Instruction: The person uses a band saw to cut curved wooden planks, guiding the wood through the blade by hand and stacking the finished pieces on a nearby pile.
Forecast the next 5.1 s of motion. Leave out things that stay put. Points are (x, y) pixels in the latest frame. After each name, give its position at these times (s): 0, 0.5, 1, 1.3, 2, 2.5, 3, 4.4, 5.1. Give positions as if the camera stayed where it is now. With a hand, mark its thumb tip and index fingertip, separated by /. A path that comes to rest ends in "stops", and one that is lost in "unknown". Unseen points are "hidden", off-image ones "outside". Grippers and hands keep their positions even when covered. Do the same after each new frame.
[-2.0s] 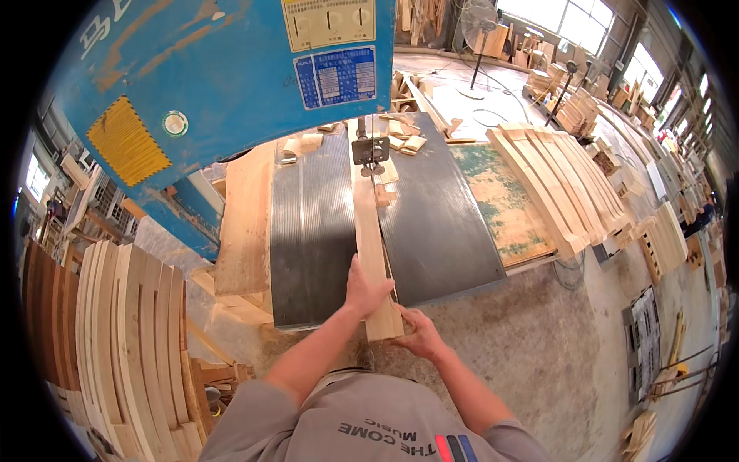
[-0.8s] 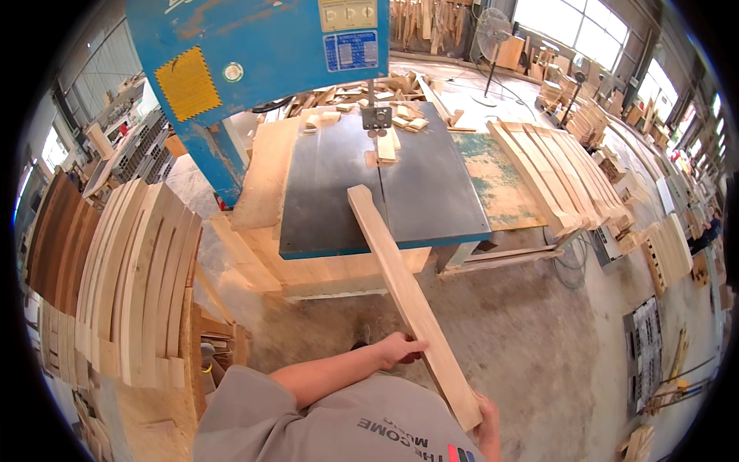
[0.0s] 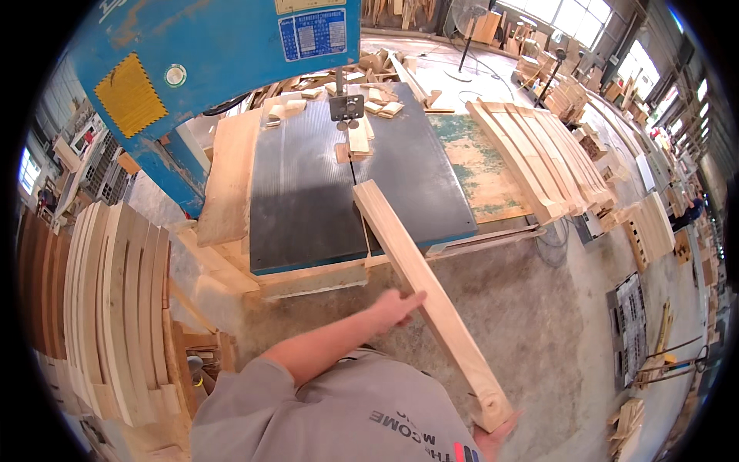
curved light wooden plank with a knot at its flared end: (430, 295) (428, 260) (433, 230) (436, 228) (434, 225) (431, 225) (425, 226) (397, 221) (341, 270)
left hand: (422, 296)/(412, 304) (390, 210)/(389, 225) (387, 186)/(387, 200) (387, 185)/(389, 199) (386, 179)/(387, 195) (383, 178)/(386, 193) (386, 182)/(389, 195) (404, 334)/(404, 324) (261, 391)/(270, 378)
right hand: (526, 412)/(503, 394) (526, 370)/(506, 366) (540, 311)/(518, 313) (544, 303)/(522, 307) (540, 302)/(521, 305) (533, 307)/(513, 308) (517, 320)/(495, 316) (421, 321)/(417, 323) (407, 173)/(409, 172)

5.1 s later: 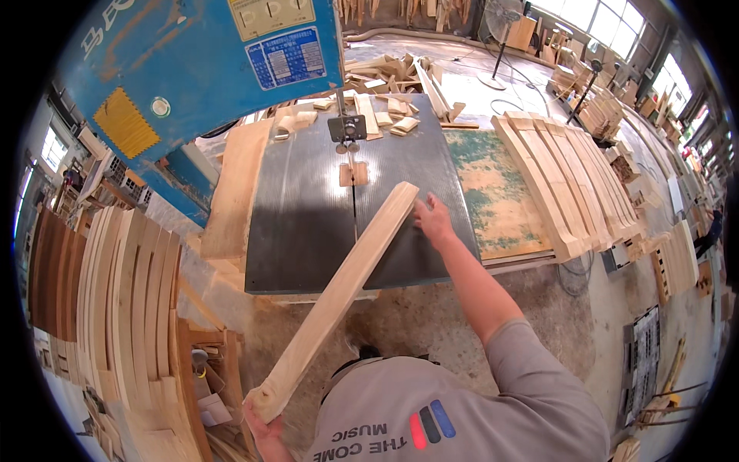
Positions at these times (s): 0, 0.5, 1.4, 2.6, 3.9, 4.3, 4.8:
curved light wooden plank with a knot at its flared end: (339, 295) (318, 290) (324, 273) (348, 271) (367, 287) (379, 280) (373, 276)
left hand: (246, 398)/(257, 387) (234, 400)/(247, 392) (254, 401)/(265, 394) (307, 420)/(320, 404) (364, 396)/(369, 390) (384, 386)/(389, 381) (375, 383)/(381, 379)
right hand: (417, 201)/(420, 198) (389, 188)/(389, 188) (375, 168)/(376, 171) (369, 160)/(370, 161) (383, 408)/(375, 366) (406, 398)/(405, 354) (398, 400)/(400, 349)

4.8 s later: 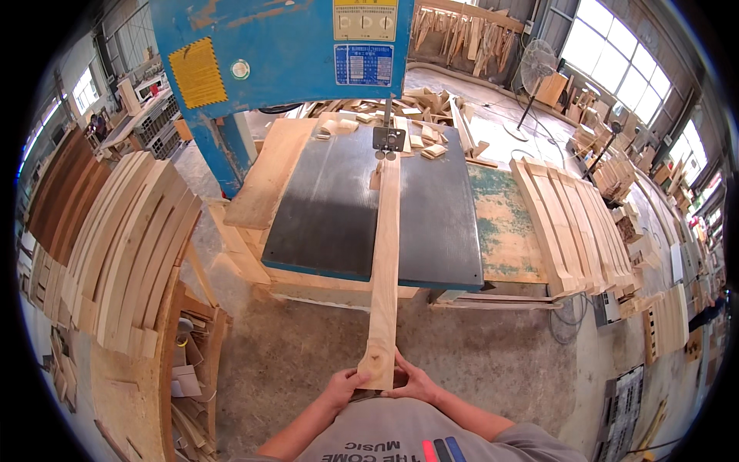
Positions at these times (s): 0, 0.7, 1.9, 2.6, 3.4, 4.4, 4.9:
curved light wooden plank with a knot at its flared end: (385, 271) (384, 258) (389, 228) (388, 216) (389, 212) (398, 196) (408, 226)
left hand: (366, 373)/(371, 374) (365, 353)/(371, 354) (372, 306)/(376, 312) (385, 322)/(370, 287) (380, 324)/(369, 287) (396, 311)/(393, 274) (391, 337)/(399, 297)
right hand: (385, 393)/(396, 344) (383, 376)/(393, 326) (390, 329)/(396, 287) (384, 325)/(393, 281) (385, 326)/(395, 275) (399, 307)/(405, 264) (418, 323)/(418, 313)

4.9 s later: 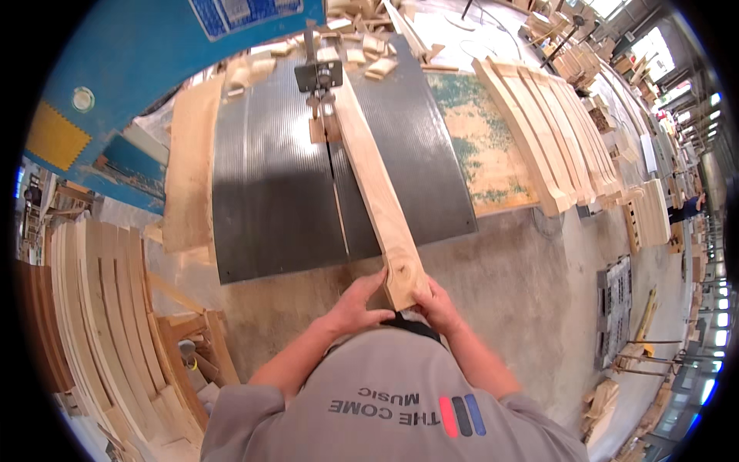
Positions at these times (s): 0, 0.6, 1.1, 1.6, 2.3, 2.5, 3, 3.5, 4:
curved light wooden plank with a knot at its flared end: (374, 185) (428, 225) (460, 283) (506, 273) (513, 142) stops
left hand: (391, 317)/(385, 269) (432, 282)/(418, 270) (452, 278)/(451, 277) (496, 276)/(488, 279) (504, 210)/(498, 214) (502, 219)/(498, 223) (502, 262)/(498, 268) (419, 322)/(419, 326) (339, 373)/(346, 375)
right hand: (415, 294)/(411, 274) (497, 320)/(488, 310) (506, 358)/(501, 351) (510, 373)/(507, 366) (544, 243)/(522, 246) (517, 275)/(513, 283) (473, 347)/(470, 349) (479, 339)/(478, 343) (432, 314)/(437, 316)

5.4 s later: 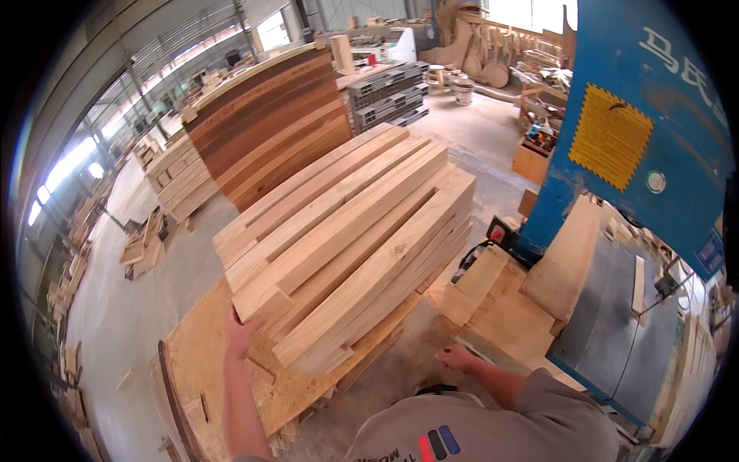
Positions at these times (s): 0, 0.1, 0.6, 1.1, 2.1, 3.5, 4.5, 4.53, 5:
light wooden plank with a stepped block end: (346, 233) (347, 230) (357, 289) (412, 359) (540, 394) (557, 353) stops
left hand: (263, 320)/(245, 296) (262, 321)/(244, 297) (307, 422)/(270, 405) outside/(296, 437) (400, 448)/(398, 441) (456, 399)/(458, 396) (462, 406)/(463, 401) (463, 407)/(465, 402) (490, 410)/(492, 408)
right hand: (435, 357)/(440, 364) (432, 355)/(437, 362) (382, 286)/(368, 291) (419, 367)/(412, 356) (577, 393)/(584, 386) (604, 331)/(601, 336) (605, 328)/(602, 334) (605, 328)/(602, 334) (606, 325)/(608, 327)

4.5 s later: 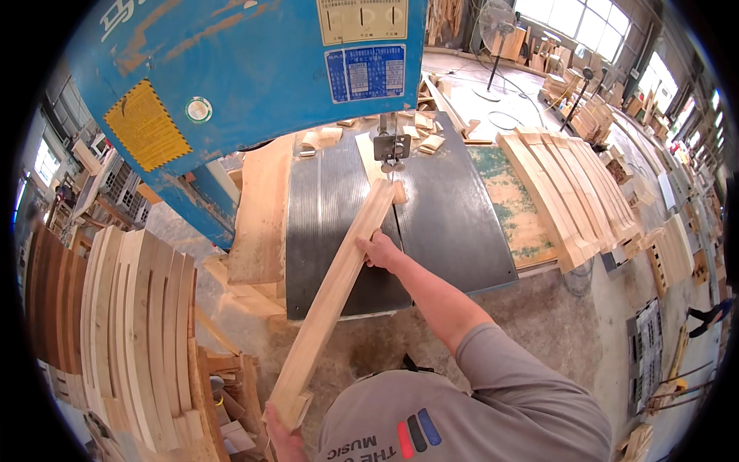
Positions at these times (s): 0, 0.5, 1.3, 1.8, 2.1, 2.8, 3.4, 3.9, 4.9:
light wooden plank with a stepped block end: (334, 295) (337, 288) (357, 268) (366, 274) (397, 298) (431, 302) (430, 291) (432, 290) (420, 290)
left hand: (266, 406)/(277, 397) (286, 396)/(300, 388) (361, 374)/(372, 375) (374, 384)/(380, 387) (377, 368)/(373, 360) (390, 241)/(381, 231) (392, 231)/(381, 219) (394, 229)/(384, 219) (388, 224)/(383, 213)
right hand: (357, 238)/(366, 241) (357, 234)/(369, 229) (372, 366)/(368, 360) (402, 369)/(394, 365) (460, 386)/(447, 379) (511, 401)/(500, 400) (509, 393)/(498, 396) (509, 392)/(499, 393) (488, 405)/(476, 407)

